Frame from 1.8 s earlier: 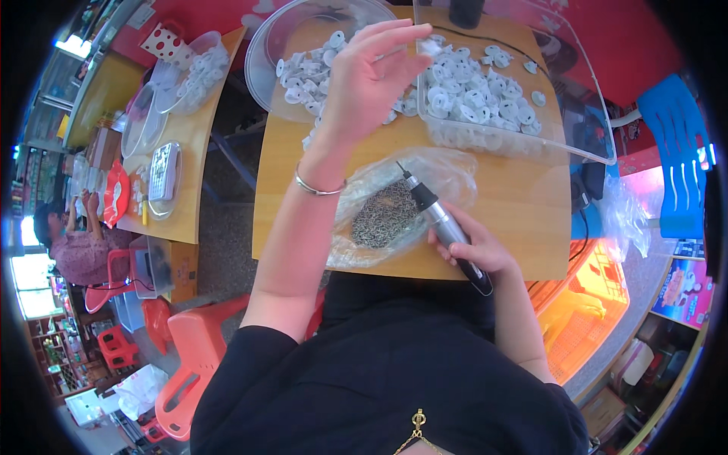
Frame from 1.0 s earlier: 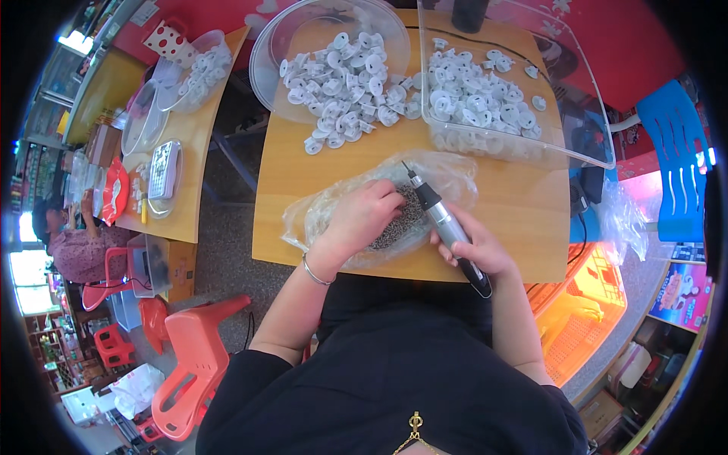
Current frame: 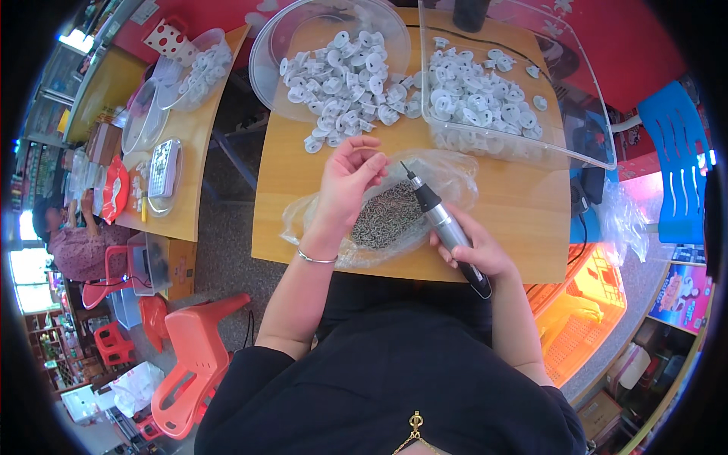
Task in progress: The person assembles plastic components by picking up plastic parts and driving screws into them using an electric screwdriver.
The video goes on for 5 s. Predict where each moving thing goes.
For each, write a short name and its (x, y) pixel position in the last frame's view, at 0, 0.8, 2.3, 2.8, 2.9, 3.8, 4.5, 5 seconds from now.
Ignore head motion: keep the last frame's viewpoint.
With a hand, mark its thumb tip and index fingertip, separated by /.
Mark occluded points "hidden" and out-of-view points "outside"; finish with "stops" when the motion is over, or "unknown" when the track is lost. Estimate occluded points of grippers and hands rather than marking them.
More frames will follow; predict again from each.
white round plastic part: hidden hidden hidden hidden hidden (374, 146) (374, 152) (390, 159)
small metal screw: (388, 163) (400, 163) (405, 164) (404, 164) (405, 164) (404, 161) (405, 162) (396, 170)
left hand: (385, 154)/(383, 143) (398, 153)/(393, 148) (423, 96)/(425, 79) (422, 116)/(419, 106) (419, 132)/(416, 122) (379, 148)/(379, 129) (362, 148)/(376, 135) (378, 150)/(391, 137)
right hand: (453, 252)/(440, 201) (451, 257)/(438, 201) (458, 256)/(439, 203) (457, 259)/(440, 202) (457, 257)/(440, 202) (459, 257)/(440, 200) (459, 262)/(440, 202) (449, 267)/(435, 206)

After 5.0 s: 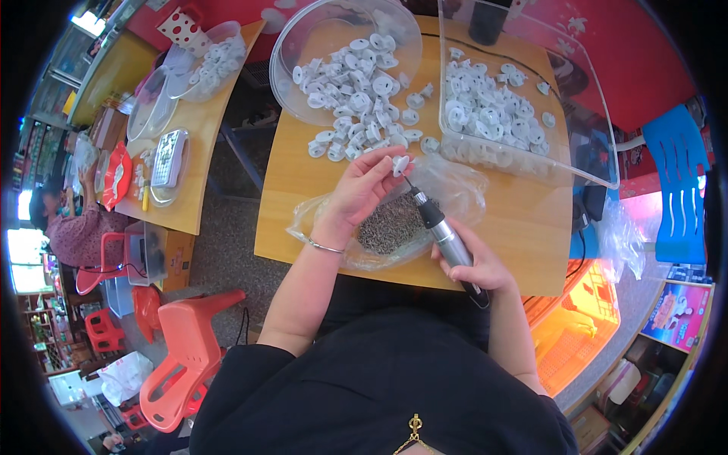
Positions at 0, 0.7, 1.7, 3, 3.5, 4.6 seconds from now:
white round plastic part: (400, 165) (403, 168) (403, 171) (451, 67) hidden hidden
left hand: (389, 156)/(403, 144) (394, 158)/(408, 148) (397, 160)/(410, 152) (448, 81)/(447, 69) (411, 212)/(413, 205) (399, 172)/(399, 163)
right hand: (452, 275)/(441, 215) (450, 276)/(439, 215) (448, 272)/(440, 214) (454, 262)/(446, 209) (454, 259)/(446, 210) (456, 267)/(444, 211)

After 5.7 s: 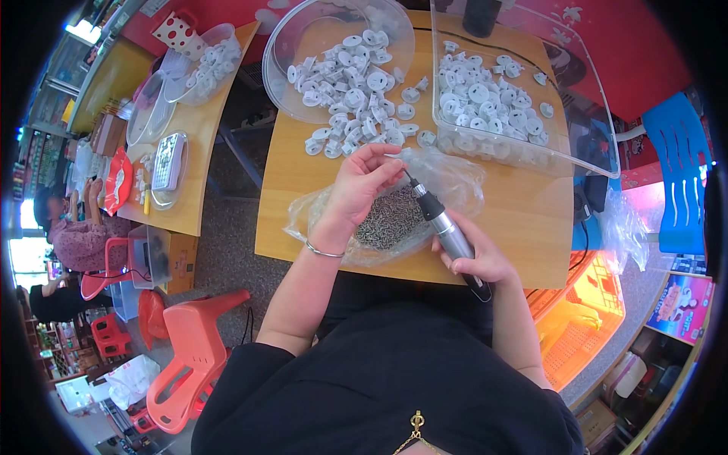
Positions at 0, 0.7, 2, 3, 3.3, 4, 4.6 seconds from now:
white round plastic part: (427, 139) (427, 139) (382, 144) (401, 161) stops
left hand: (399, 161)/(400, 147) (396, 159)/(400, 148) (372, 135)/(381, 128) (391, 155)/(399, 143) (393, 156)/(401, 144) (398, 157)/(403, 148) (399, 160)/(404, 149)

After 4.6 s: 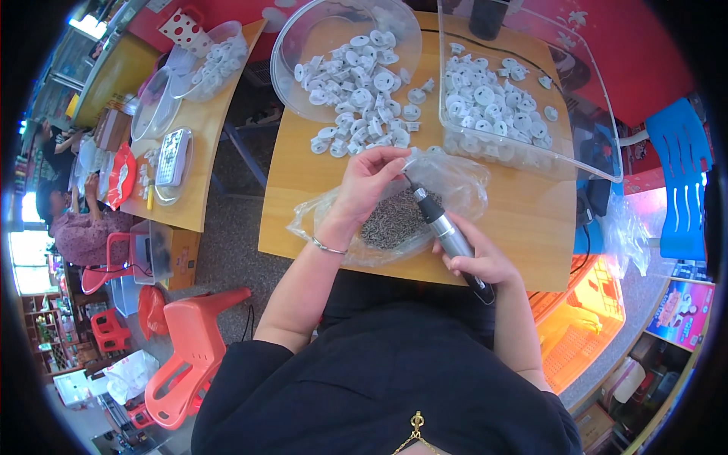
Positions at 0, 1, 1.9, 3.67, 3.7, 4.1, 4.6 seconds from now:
white round plastic part: (411, 159) (408, 165) (378, 115) hidden hidden hidden hidden
left hand: (405, 160)/(410, 149) (416, 162)/(420, 155) (381, 108)/(387, 96) (418, 109)/(425, 104) (415, 107)/(422, 102) (390, 151)/(399, 139) (411, 211)/(415, 203)
right hand: (453, 264)/(442, 211) (456, 262)/(451, 209) (464, 254)/(452, 205) stops

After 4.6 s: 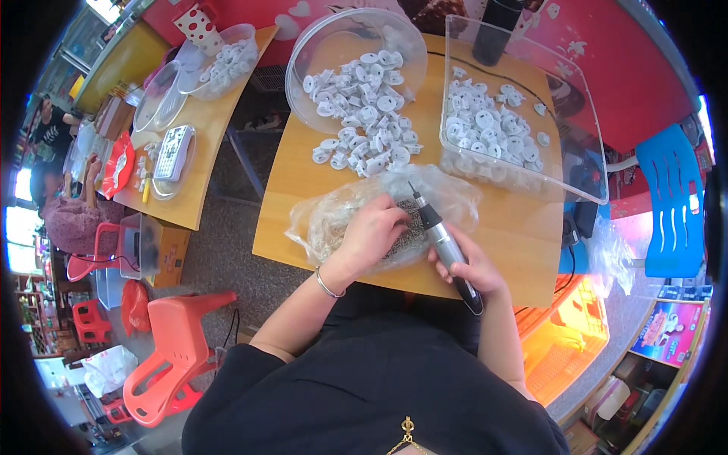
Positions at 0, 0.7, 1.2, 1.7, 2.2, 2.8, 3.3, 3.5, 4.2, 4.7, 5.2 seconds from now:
left hand: (405, 223)/(409, 216) (397, 201)/(398, 195) (394, 180)/(397, 177) (397, 183)/(396, 170) (397, 183)/(398, 168) (385, 167)/(398, 164) (389, 167)/(399, 164) (390, 167)/(402, 164) (396, 172)/(405, 167) stops
right hand: (452, 268)/(440, 220) (456, 275)/(439, 220) (460, 283)/(437, 222) (460, 283)/(435, 223) (456, 281)/(436, 224) (461, 281)/(436, 223) (447, 282)/(434, 225) (447, 282)/(433, 225) (446, 281)/(433, 225) (440, 278)/(434, 225) unknown

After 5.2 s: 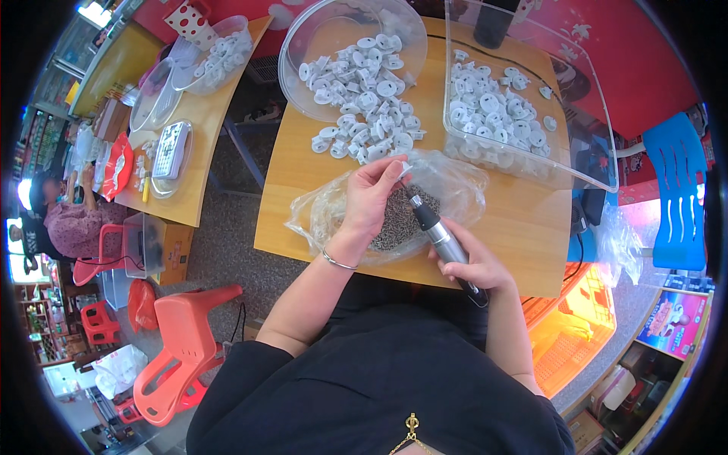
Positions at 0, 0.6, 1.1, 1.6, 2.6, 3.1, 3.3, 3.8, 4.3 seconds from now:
white round plastic part: (405, 168) (398, 137) hidden hidden hidden hidden hidden hidden hidden
white round plastic part: hidden hidden hidden hidden hidden hidden hidden (413, 129) (398, 102)
left hand: (399, 162)/(406, 156) (399, 128)/(400, 120) (423, 160)/(413, 163) (404, 214)/(406, 210) (396, 166)/(391, 152) (402, 167)/(396, 150) (402, 169)/(397, 151) (419, 132)/(419, 121) (396, 102)/(396, 98)

